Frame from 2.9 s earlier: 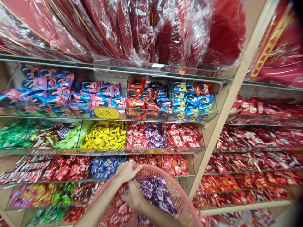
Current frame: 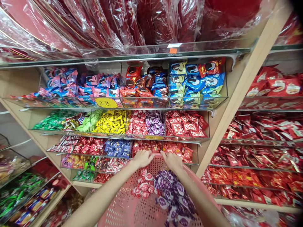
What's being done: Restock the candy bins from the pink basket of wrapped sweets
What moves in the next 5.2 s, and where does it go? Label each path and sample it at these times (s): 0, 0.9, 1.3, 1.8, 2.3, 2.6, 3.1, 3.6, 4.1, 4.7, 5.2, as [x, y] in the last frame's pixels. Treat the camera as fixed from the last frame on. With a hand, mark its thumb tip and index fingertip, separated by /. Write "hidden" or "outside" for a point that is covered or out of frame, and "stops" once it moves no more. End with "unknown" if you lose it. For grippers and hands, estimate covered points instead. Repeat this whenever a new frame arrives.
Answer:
pink perforated plastic basket: [151, 205] [148, 200] [147, 201] [146, 210] [146, 209] [143, 205] [143, 195] [144, 189] [144, 189] [145, 198] [143, 189]
red and white wrapped candy: hidden hidden [143, 132] [143, 132] [138, 164] [128, 168] hidden hidden hidden hidden hidden
red and white wrapped candy: hidden hidden hidden hidden hidden hidden hidden hidden [143, 123] [140, 162] [134, 159]
left hand: [154, 155]/[151, 156] [148, 152]/[143, 153] [145, 151]/[140, 153] [142, 147]/[141, 152] [140, 146]/[139, 152] stops
right hand: [162, 151]/[165, 158] [139, 132]/[142, 133] [141, 130]/[142, 131] [147, 131]/[149, 131] [136, 159]/[137, 162] [128, 173]/[125, 166] [126, 174]/[126, 169] [136, 131]/[134, 127] [142, 119]/[145, 120] [137, 157]/[141, 157] [133, 159]/[133, 157]

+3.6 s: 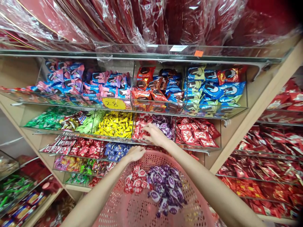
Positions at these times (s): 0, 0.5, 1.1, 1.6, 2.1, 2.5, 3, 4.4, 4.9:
pink perforated plastic basket: [151, 201] [150, 200] [151, 212] [150, 201] [149, 199] [149, 198] [148, 206] hidden [147, 202]
red and white wrapped candy: hidden [154, 127] [146, 170] [139, 165] hidden hidden hidden hidden hidden
right hand: [144, 135]/[142, 131] [153, 123]/[155, 124] [144, 164]/[148, 165] [138, 166]/[138, 163] [156, 132]/[156, 134] [156, 133]/[156, 134] [159, 134]/[158, 136] [125, 175]/[120, 174] [147, 139]/[143, 138]

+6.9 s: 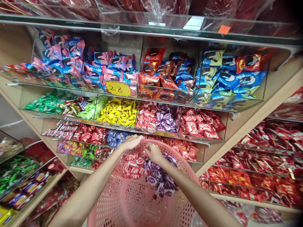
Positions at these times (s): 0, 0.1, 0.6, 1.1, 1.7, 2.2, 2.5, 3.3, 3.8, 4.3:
pink perforated plastic basket: [144, 192] [145, 191] [146, 183] [148, 180] [150, 179] [150, 180] [148, 181] [146, 193] [142, 190] [144, 188]
red and white wrapped candy: hidden hidden hidden hidden hidden hidden hidden [147, 150] [139, 151] [141, 152]
right hand: [147, 150]/[146, 149] [147, 150]/[145, 151] [145, 152]/[143, 153] [148, 143]/[149, 146] [159, 116]/[159, 108] [167, 118]/[165, 117] [149, 122]/[149, 118] [145, 150]/[150, 153] [141, 148]/[143, 148] [142, 150]/[140, 150]

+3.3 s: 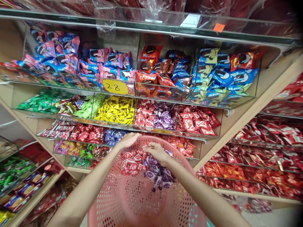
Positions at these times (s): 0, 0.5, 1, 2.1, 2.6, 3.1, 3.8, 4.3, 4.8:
pink perforated plastic basket: [144, 190] [141, 187] [143, 185] [145, 179] [144, 180] [143, 187] stops
red and white wrapped candy: [145, 148] [138, 149] [139, 150] hidden hidden hidden hidden hidden hidden
red and white wrapped candy: hidden hidden hidden hidden [146, 114] [140, 140] hidden hidden hidden
right hand: [143, 148]/[148, 151] [139, 146]/[142, 146] [140, 148]/[139, 148] [143, 113]/[148, 117] [148, 113]/[148, 117] [147, 142]/[145, 144] [142, 160]/[143, 161] [140, 160]/[142, 158] [140, 161]/[141, 163]

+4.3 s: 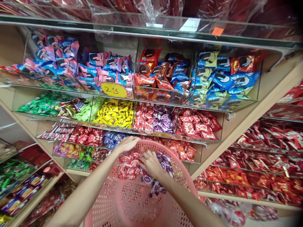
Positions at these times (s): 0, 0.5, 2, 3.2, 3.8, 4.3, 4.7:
pink perforated plastic basket: [141, 193] [141, 191] [141, 189] [143, 183] [143, 189] [142, 192] [141, 190]
red and white wrapped candy: hidden hidden hidden [147, 116] [146, 128] [139, 160] hidden
right hand: [139, 163]/[141, 161] [139, 165]/[140, 167] [143, 170]/[144, 166] [145, 117]/[151, 117] [146, 133]/[147, 125] [137, 164]/[138, 158] [133, 165]/[135, 160]

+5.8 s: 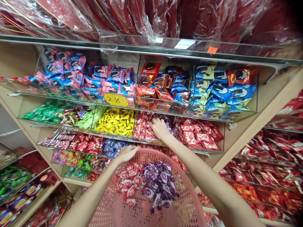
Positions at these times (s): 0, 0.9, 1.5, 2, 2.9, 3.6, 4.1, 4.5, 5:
pink perforated plastic basket: [144, 201] [144, 202] [142, 206] [143, 209] [143, 204] [146, 201] [146, 200] [144, 202] [143, 208]
red and white wrapped candy: hidden [151, 135] [145, 157] [140, 166] hidden hidden hidden hidden hidden
red and white wrapped candy: hidden hidden hidden hidden hidden hidden [150, 131] [148, 136] [142, 167]
right hand: [151, 130]/[151, 127] [149, 140]/[152, 130] [142, 160]/[144, 152] [138, 169]/[139, 164] [126, 169]/[126, 158] [152, 135]/[150, 132] [150, 134]/[147, 132] [151, 134]/[146, 129] [145, 169]/[142, 162]

